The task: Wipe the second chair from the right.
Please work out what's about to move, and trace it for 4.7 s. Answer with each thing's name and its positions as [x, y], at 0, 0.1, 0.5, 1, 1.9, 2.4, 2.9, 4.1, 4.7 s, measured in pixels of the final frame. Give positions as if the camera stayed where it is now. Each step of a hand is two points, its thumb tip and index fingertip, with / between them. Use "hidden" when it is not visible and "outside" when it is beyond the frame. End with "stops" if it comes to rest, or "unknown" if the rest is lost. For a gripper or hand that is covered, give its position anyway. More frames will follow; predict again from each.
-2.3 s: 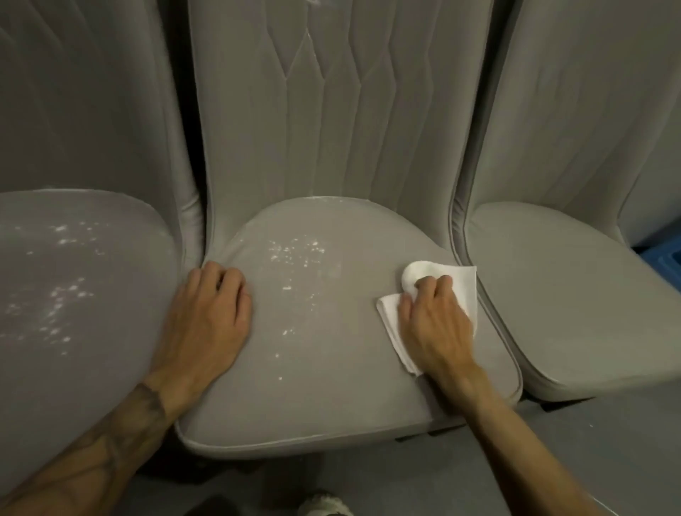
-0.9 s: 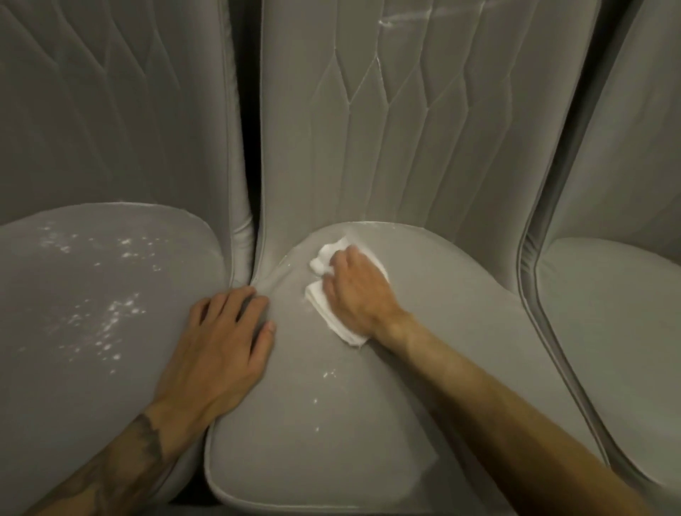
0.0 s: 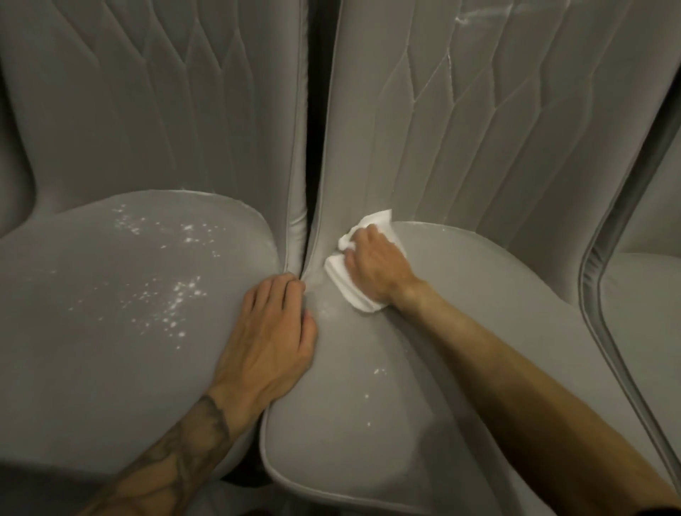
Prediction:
white cleaning cloth: [364, 261] [361, 260] [334, 290] [340, 339] [353, 398] [423, 433] [379, 410] [498, 287] [448, 252]
left hand: [302, 314]/[300, 298] [302, 313]/[302, 298] [259, 331]/[268, 331] [280, 318]/[276, 331] [290, 329]/[274, 327] [290, 335]/[275, 329] [290, 336]/[277, 328] [325, 292]/[319, 280] [331, 283]/[322, 276]
right hand: [350, 248]/[356, 244] [345, 246]/[351, 244] [311, 284]/[321, 278] [323, 327]/[335, 326] [340, 373]/[353, 372] [414, 409]/[420, 402] [366, 382]/[380, 370] [489, 271]/[501, 268] [438, 241]/[441, 234]

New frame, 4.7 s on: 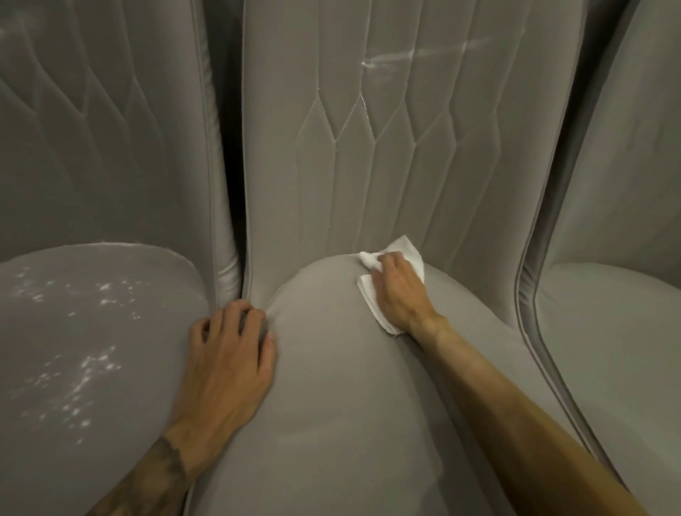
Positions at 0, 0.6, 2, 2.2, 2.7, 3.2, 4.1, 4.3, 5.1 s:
white cleaning cloth: [390, 283] [386, 282] [369, 288] [435, 298] [341, 277] [359, 226] [440, 57] outside outside
left hand: [265, 335]/[256, 326] [263, 337]/[258, 329] [264, 335]/[254, 326] [266, 335]/[256, 326] [268, 335]/[260, 324] [281, 226]/[279, 204] [299, 24]/outside stops
right hand: [379, 273]/[382, 265] [384, 270]/[385, 266] [367, 274]/[364, 265] [444, 277]/[439, 280] [333, 278]/[331, 263] [369, 213]/[362, 208] [444, 51]/[460, 34] outside outside

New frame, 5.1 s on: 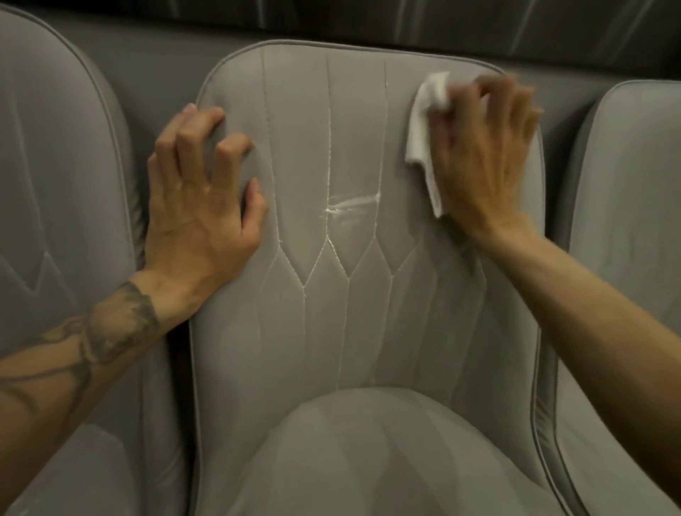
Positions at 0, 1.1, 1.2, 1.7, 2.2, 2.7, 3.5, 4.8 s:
white cleaning cloth: [436, 138] [356, 212] [363, 212] [420, 140] [439, 126] [338, 159] [334, 133] [259, 220]
left hand: [247, 181]/[233, 144] [245, 185]/[232, 141] [248, 195]/[236, 144] [240, 247]/[230, 195] [239, 248]/[231, 194] [237, 248]/[229, 193] [232, 247]/[228, 194] [207, 241]/[194, 187]
right hand: [439, 108]/[454, 104] [358, 211]/[369, 206] [366, 211]/[372, 202] [424, 149]/[434, 133] [445, 114]/[457, 118] [342, 160]/[349, 150] [345, 130]/[354, 129] [269, 218]/[274, 214]

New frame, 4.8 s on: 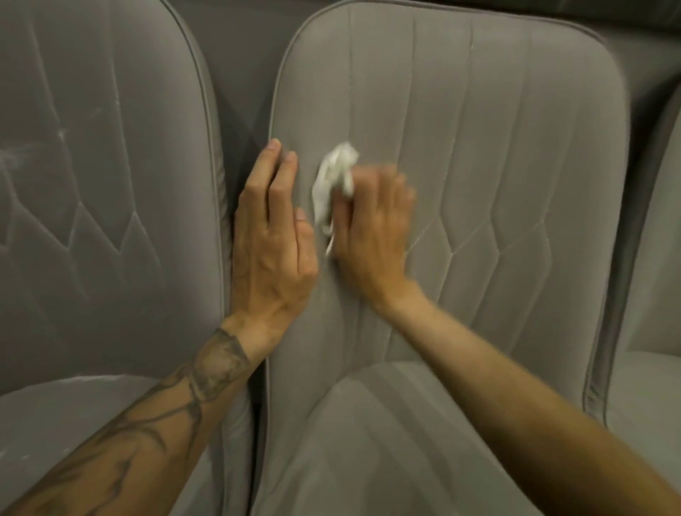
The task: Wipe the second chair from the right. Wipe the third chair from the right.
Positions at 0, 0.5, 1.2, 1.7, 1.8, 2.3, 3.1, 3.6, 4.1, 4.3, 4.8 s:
white cleaning cloth: [336, 189] [361, 198] [489, 182] [455, 244] [391, 263] [375, 285] [420, 302] [334, 333] outside outside outside
left hand: [289, 208]/[279, 153] [294, 205]/[279, 153] [294, 207]/[279, 153] [295, 206]/[281, 153] [296, 207]/[281, 155] [303, 269]/[292, 217] [300, 281]/[288, 231] [296, 279]/[284, 230] outside/[193, 491] outside outside
right hand: [347, 187]/[349, 184] [372, 202]/[377, 194] [501, 169]/[509, 172] [469, 245]/[474, 245] [398, 269]/[398, 273] [375, 291]/[377, 293] [428, 303]/[425, 303] [324, 342]/[321, 342] [251, 511]/[255, 511] outside outside

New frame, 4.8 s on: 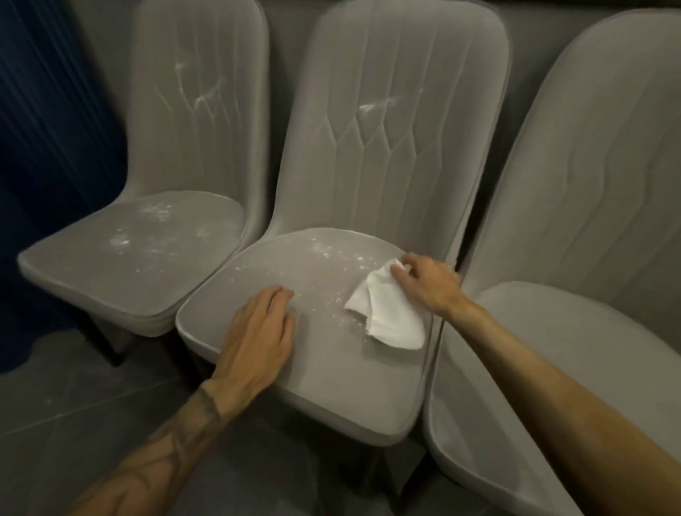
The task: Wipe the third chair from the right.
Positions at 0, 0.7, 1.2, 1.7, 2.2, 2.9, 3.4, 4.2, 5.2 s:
white cleaning cloth: [388, 306] [388, 309] [394, 309] [384, 288] [364, 282] [387, 268] [376, 263] [372, 264] [308, 246]
left hand: [288, 316]/[289, 296] [266, 268]/[266, 265] [257, 268]/[258, 271] [262, 266]/[259, 268] [263, 264]/[262, 264] stops
right hand: [394, 264]/[396, 267] [387, 287]/[394, 289] [406, 294]/[411, 299] [395, 277]/[403, 283] [368, 272]/[383, 280] [392, 258]/[405, 262] [381, 253]/[394, 248] [372, 257]/[382, 255] [316, 242]/[324, 238]

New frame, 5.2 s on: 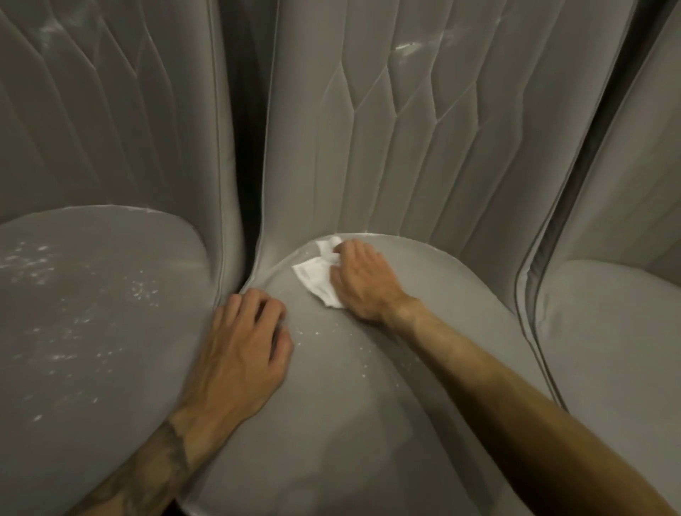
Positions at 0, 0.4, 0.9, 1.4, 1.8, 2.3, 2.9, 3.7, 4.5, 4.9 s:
white cleaning cloth: [326, 272] [284, 286] [352, 282] [386, 314] [380, 334] [441, 336] [380, 410] [351, 452] [258, 471] [238, 436]
left hand: [278, 331]/[276, 326] [272, 327]/[268, 330] [253, 337]/[249, 346] [246, 363]/[249, 366] [250, 366]/[252, 356] [249, 367]/[248, 354] [249, 367]/[248, 352] [249, 368]/[247, 354] [194, 414]/[195, 407] [194, 418]/[198, 407]
right hand: [339, 266]/[344, 255] [296, 278]/[305, 260] [363, 273]/[368, 263] [402, 306]/[405, 291] [395, 326]/[397, 310] [460, 330]/[465, 317] [397, 409]/[396, 387] [371, 448]/[370, 426] [275, 468]/[282, 448] [244, 427]/[251, 404]

